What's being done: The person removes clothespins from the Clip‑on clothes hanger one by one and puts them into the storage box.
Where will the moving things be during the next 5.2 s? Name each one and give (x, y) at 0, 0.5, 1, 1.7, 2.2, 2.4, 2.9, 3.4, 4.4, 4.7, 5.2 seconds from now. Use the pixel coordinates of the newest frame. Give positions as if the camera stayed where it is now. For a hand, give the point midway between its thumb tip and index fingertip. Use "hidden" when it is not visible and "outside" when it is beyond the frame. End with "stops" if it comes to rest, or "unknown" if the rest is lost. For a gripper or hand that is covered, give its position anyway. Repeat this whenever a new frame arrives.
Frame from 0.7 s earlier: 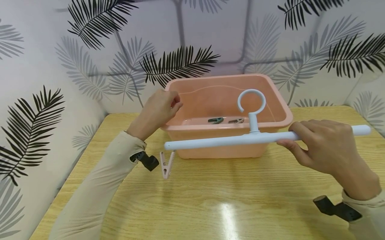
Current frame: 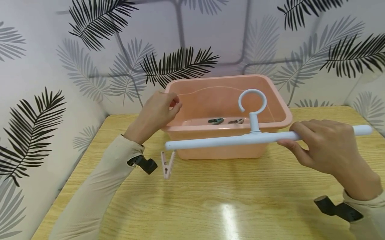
pale pink clothespin: (168, 165) (167, 165) (167, 165) (167, 164) (166, 163) (164, 167) (166, 169) (165, 169) (161, 162) stops
left hand: (182, 106) (179, 108) (172, 111) (163, 136) (167, 146) (170, 150) (176, 158) (175, 162) (168, 164) stops

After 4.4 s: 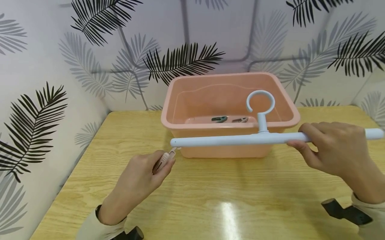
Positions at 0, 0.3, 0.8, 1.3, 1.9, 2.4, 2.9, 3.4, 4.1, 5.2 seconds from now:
pale blue clip-on hanger: (263, 137) (264, 136) (263, 137) (263, 136) (263, 136) (261, 137) (259, 138) (259, 138) (256, 140) (253, 142)
pale pink clothespin: (164, 161) (163, 160) (162, 160) (158, 158) (153, 155) (151, 152) (151, 145) (157, 138) (165, 135) (177, 132)
left hand: (171, 162) (172, 161) (171, 160) (167, 159) (162, 157) (160, 153) (158, 149) (165, 142) (169, 139) (181, 137)
right hand: (293, 139) (294, 138) (292, 138) (293, 138) (292, 138) (289, 139) (287, 139) (287, 140) (284, 141) (281, 144)

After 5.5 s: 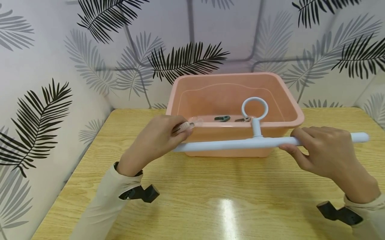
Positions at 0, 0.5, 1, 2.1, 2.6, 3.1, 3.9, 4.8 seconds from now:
pale blue clip-on hanger: (257, 142) (258, 142) (260, 142) (262, 140) (261, 140) (259, 142) (235, 190) (232, 194)
pale pink clothespin: (183, 127) (188, 113) (191, 101) (194, 86) hidden hidden hidden hidden
left hand: (187, 132) (191, 121) (193, 109) (196, 95) (200, 100) (205, 143) (192, 193) (194, 189)
right hand: (286, 144) (287, 144) (289, 144) (291, 142) (291, 142) (289, 144) (261, 187) (257, 189)

